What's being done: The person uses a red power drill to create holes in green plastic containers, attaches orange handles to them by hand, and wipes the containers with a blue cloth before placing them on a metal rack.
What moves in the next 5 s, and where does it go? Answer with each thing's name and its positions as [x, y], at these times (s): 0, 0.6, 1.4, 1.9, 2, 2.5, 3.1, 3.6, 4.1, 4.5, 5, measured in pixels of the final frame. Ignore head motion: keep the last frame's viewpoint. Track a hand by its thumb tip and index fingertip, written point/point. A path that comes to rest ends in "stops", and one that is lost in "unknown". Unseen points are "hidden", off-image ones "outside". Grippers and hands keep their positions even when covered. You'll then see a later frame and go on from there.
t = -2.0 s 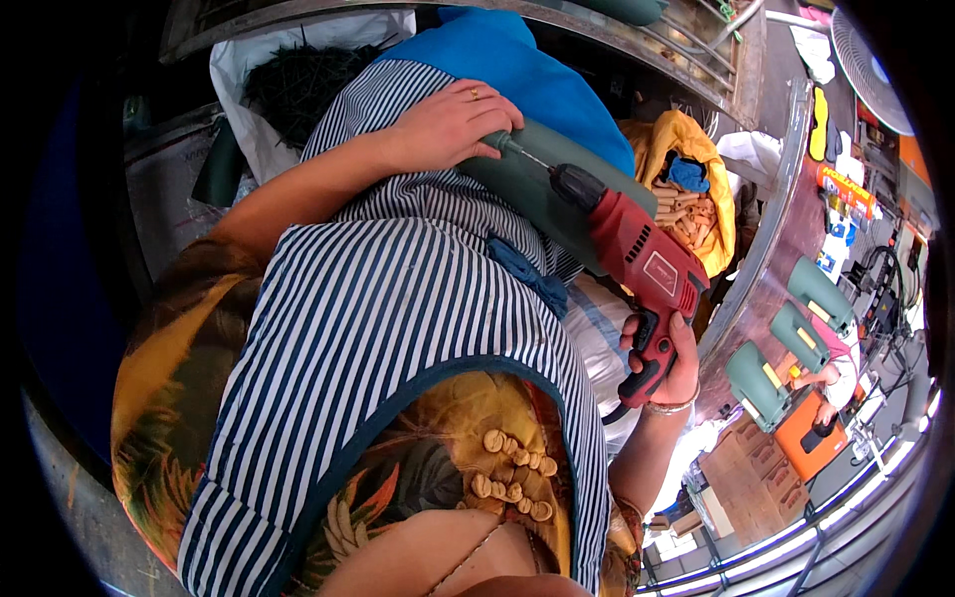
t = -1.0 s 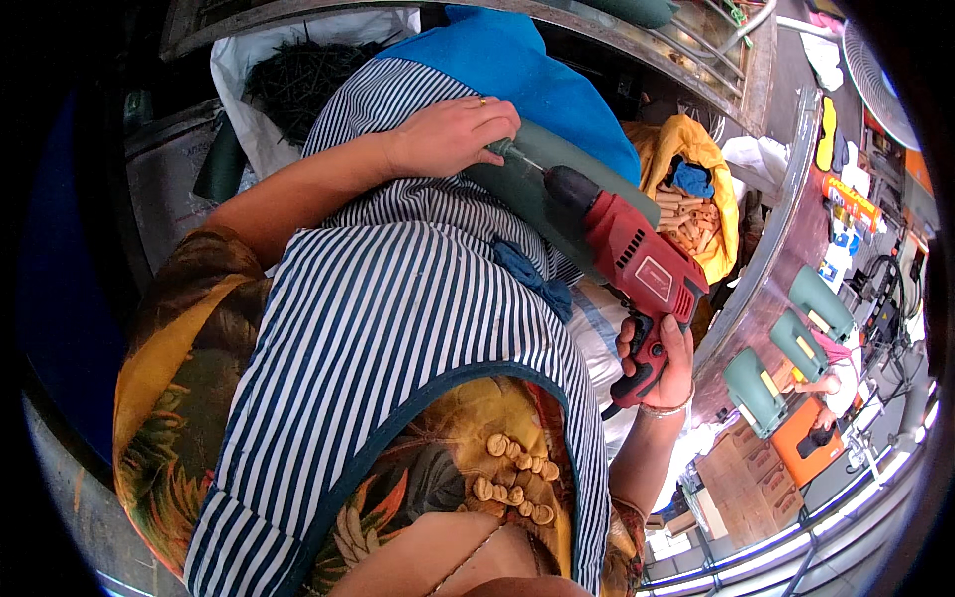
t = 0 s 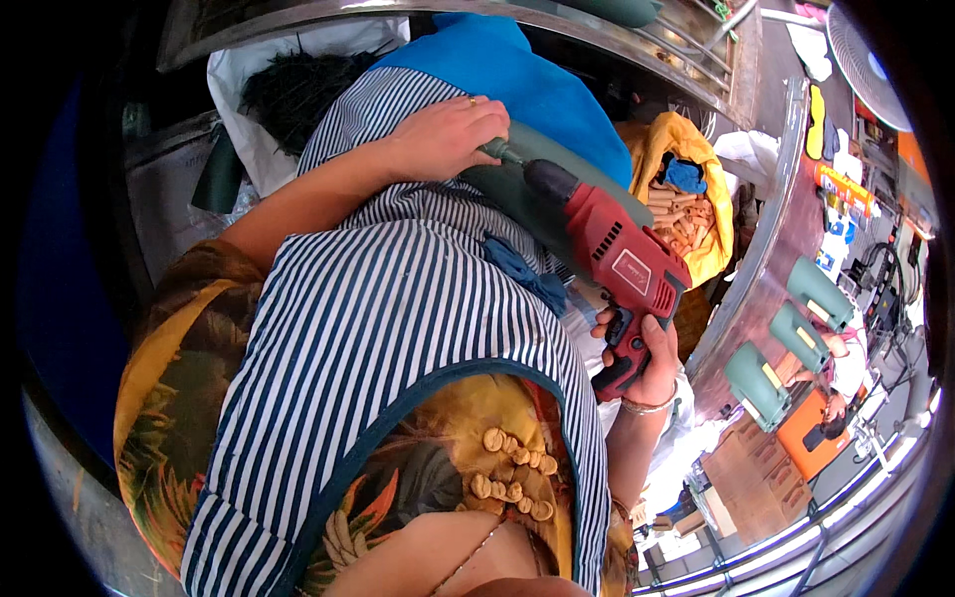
red power drill: [618, 255] [687, 294] [656, 278] stops
green plastic container: [545, 182] [553, 187] [582, 201] [573, 198] [573, 198] [556, 201] [576, 219] [570, 230] [559, 242] [555, 230] [624, 142]
orange handle: hidden hidden hidden hidden hidden hidden hidden [571, 193] [564, 165] [559, 146] [550, 108]
small green lid: hidden hidden hidden hidden hidden hidden hidden hidden hidden [640, 452] [663, 406]
left hand: [492, 162]/[500, 136] [479, 136]/[493, 115] [540, 137]/[535, 137] [552, 83]/[581, 52] [516, 115]/[545, 83] [464, 138]/[486, 112] [519, 157]/[545, 129] [530, 177]/[553, 155] [513, 175]/[540, 158] [534, 127]/[544, 128] [557, 131]/[559, 135]
right hand: [653, 316]/[631, 289] [673, 324]/[666, 298] [656, 226]/[668, 228] [665, 226]/[669, 232] [663, 234]/[669, 238] [658, 222]/[669, 230] [696, 235]/[704, 235] [556, 202]/[579, 183] [535, 175]/[559, 173] [634, 440]/[637, 454] [645, 413]/[670, 421]

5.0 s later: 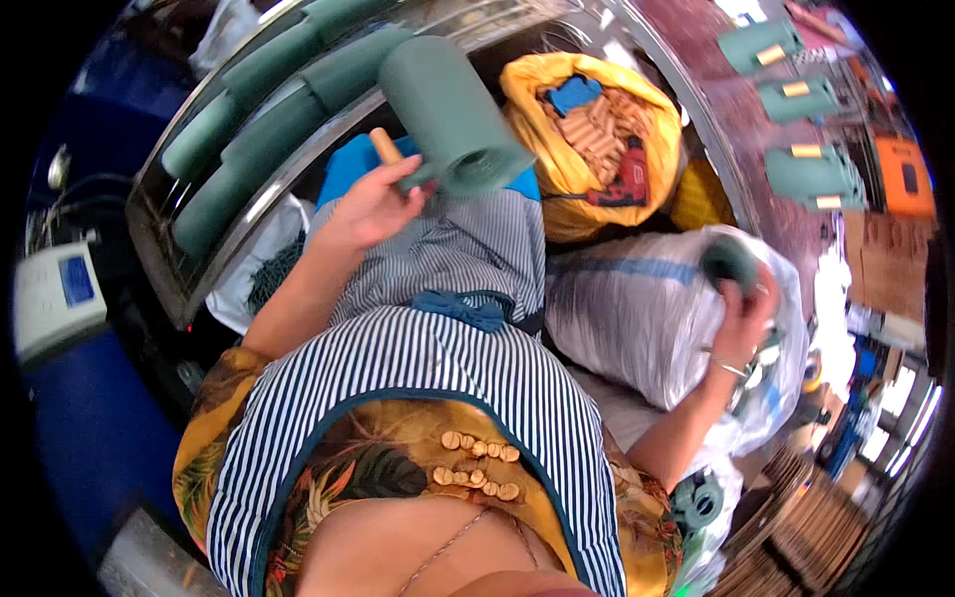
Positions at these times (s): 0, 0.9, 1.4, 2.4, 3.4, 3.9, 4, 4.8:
green plastic container: [448, 116] [417, 87] [400, 98] [523, 134] [447, 154] [452, 150] [487, 139] [497, 171]
orange handle: [388, 151] [347, 151] [352, 162] [407, 93] [368, 134] [332, 148] [345, 130] [537, 232]
small green lid: [728, 263] [526, 134] [513, 118] hidden hidden hidden hidden [354, 195]
round green base cap: hidden hidden hidden hidden [653, 230] [547, 106] [576, 107] [562, 160]
left hand: [406, 158]/[416, 158] [414, 131]/[429, 149] [420, 136]/[445, 139] [396, 125]/[385, 113] [345, 178]/[339, 150] [297, 207]/[291, 168] [300, 189]/[302, 149] [464, 243]/[472, 216]
right hand: [718, 285]/[749, 269] [571, 149]/[532, 98] [543, 131]/[514, 74] [731, 314]/[744, 308] [690, 217]/[687, 194] [561, 133]/[551, 85] [584, 156]/[580, 94] [563, 124]/[530, 128]

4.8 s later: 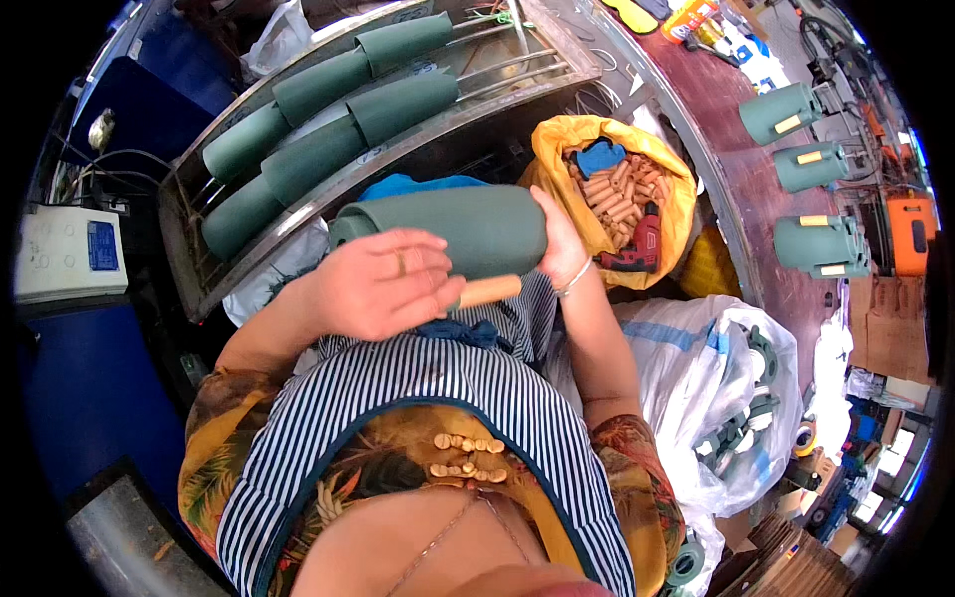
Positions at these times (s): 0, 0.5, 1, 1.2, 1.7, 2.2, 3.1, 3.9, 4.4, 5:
green plastic container: [455, 231] [461, 256] [756, 175] [767, 209] [806, 193] [810, 177] stops
green plastic container: hidden hidden hidden hidden hidden [268, 400] hidden [291, 316] [342, 307] [326, 245]
orange handle: [486, 291] [472, 295] [755, 216] [782, 204] [817, 189] stops
small green lid: [346, 228] [370, 213] [812, 170] hidden hidden hidden hidden hidden hidden hidden
left hand: [425, 290]/[433, 267] [424, 295]/[444, 281] [411, 194]/[416, 171] [395, 211]/[400, 198] [394, 214]/[396, 202] [382, 175]/[379, 167] [278, 438]/[282, 429] [260, 369]/[267, 352] [319, 328]/[332, 304] [274, 294]/[289, 276]
right hand: [554, 193]/[523, 193] [517, 222]/[504, 228] [774, 203]/[753, 200] [774, 202]/[777, 198] [734, 159]/[753, 161] [490, 187]/[486, 166] [535, 186]/[537, 172] [322, 342]/[283, 310] [366, 350]/[314, 335] [353, 208]/[359, 159]

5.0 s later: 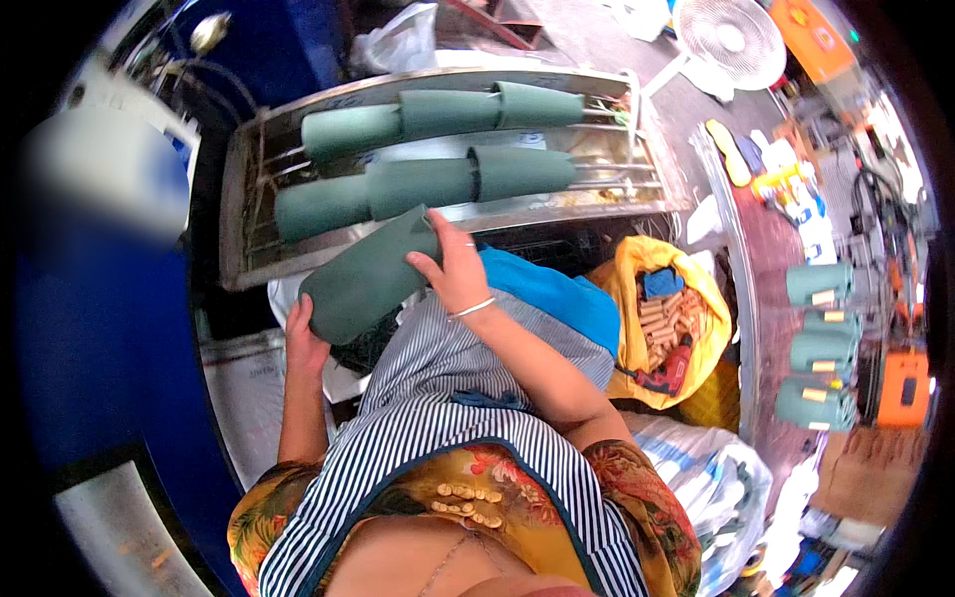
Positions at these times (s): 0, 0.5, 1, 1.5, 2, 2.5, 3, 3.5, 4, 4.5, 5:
green plastic container: [370, 275] [633, 174] [634, 158] [252, 149] [292, 148] [310, 145] [303, 132] [323, 144] stops
green plastic container: [522, 172] [522, 172] [522, 172] [522, 172] [522, 172] [522, 172] [522, 172] [495, 161] [601, 164] [611, 188] [606, 189]
blue cloth: [661, 282] [661, 282] [661, 282] [661, 282] [661, 282] [661, 282] [661, 282] [661, 282] [661, 282] [661, 282] [641, 282]
left hand: [301, 293]/[320, 281] [588, 149]/[579, 156] [598, 142]/[596, 143] [229, 165]/[220, 183] [250, 146]/[246, 153] [291, 145]/[284, 128] [327, 106]/[317, 87] [548, 192]/[561, 172] [584, 140]/[575, 115] [630, 165]/[627, 138] [618, 176]/[620, 153]
right hand: [411, 258]/[435, 213] [573, 355]/[582, 340] [584, 356]/[586, 344] [588, 353]/[587, 342] [586, 344]/[586, 332] [582, 344]/[584, 331] [577, 350]/[581, 331] [575, 358]/[578, 345] [571, 358]/[575, 345] [613, 328]/[625, 318] [650, 278]/[656, 282]

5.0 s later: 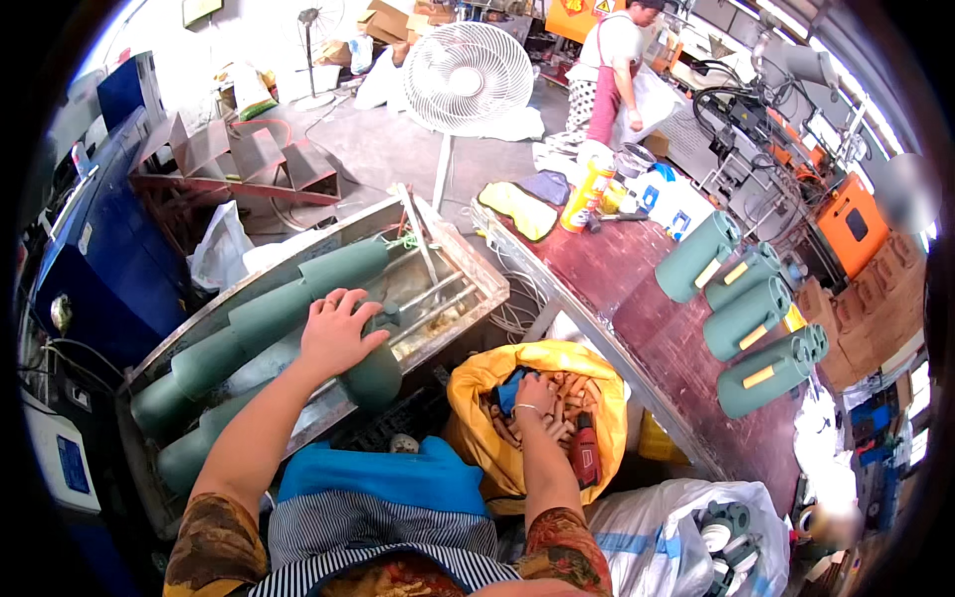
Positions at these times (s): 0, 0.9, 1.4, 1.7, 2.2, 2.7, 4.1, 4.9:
green plastic container: [369, 363] [414, 394] [297, 415] [317, 425] [351, 418] [395, 456] [400, 508] [402, 511]
blue cloth: [512, 391] [386, 368] [385, 355] [395, 412] [395, 469] [357, 535] [540, 423] [532, 388]
left hand: [383, 337]/[377, 309] [328, 432]/[316, 411] [319, 480]/[290, 475] [260, 469]/[270, 454] [269, 443]/[290, 433] [277, 473]/[303, 460] [329, 511]/[325, 490] [331, 512]/[335, 491]
right hand: [520, 381]/[530, 380] [343, 411]/[346, 389] [364, 401]/[388, 360] [381, 442]/[361, 405] [377, 485]/[352, 459] [384, 517]/[349, 494] [563, 412]/[552, 411] [593, 470]/[588, 474]

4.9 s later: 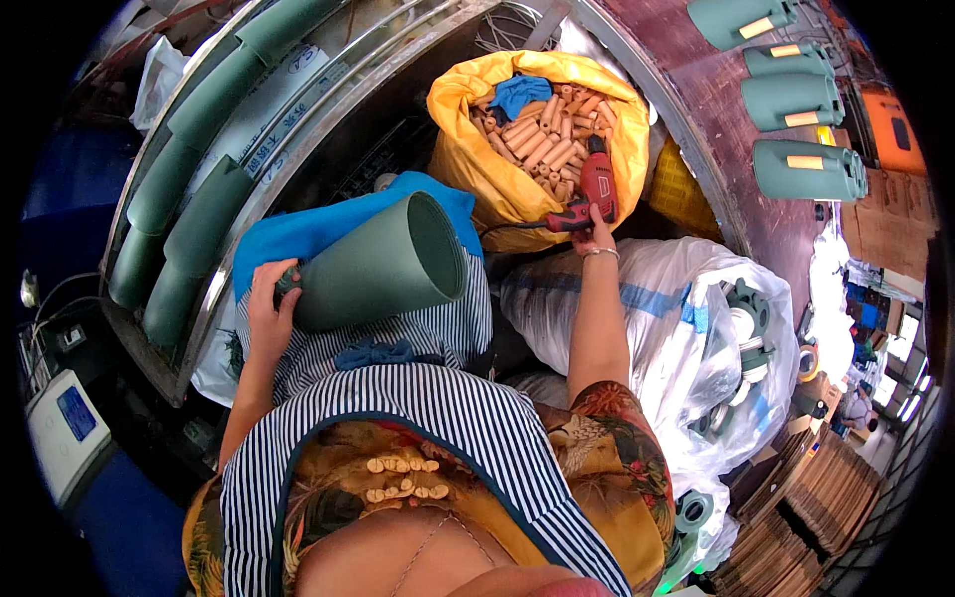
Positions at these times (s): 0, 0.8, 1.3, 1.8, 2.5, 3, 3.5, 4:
red power drill: [595, 187] [624, 206] [498, 281] [507, 279] [497, 297] [488, 300] [473, 305] [460, 308]
green plastic container: [376, 266] [383, 287] [383, 290] [390, 288] [394, 294] [392, 294] [387, 292] [382, 297]
left hand: [295, 292]/[291, 264] [318, 299]/[308, 283] [337, 307]/[326, 294] [348, 307]/[335, 293] stops
right hand: [593, 205]/[588, 210] [665, 266]/[603, 250] [545, 304]/[514, 314] [556, 304]/[526, 316] [530, 330]/[515, 342] [511, 340]/[503, 346] [489, 355]/[487, 355] [471, 362]/[473, 355]

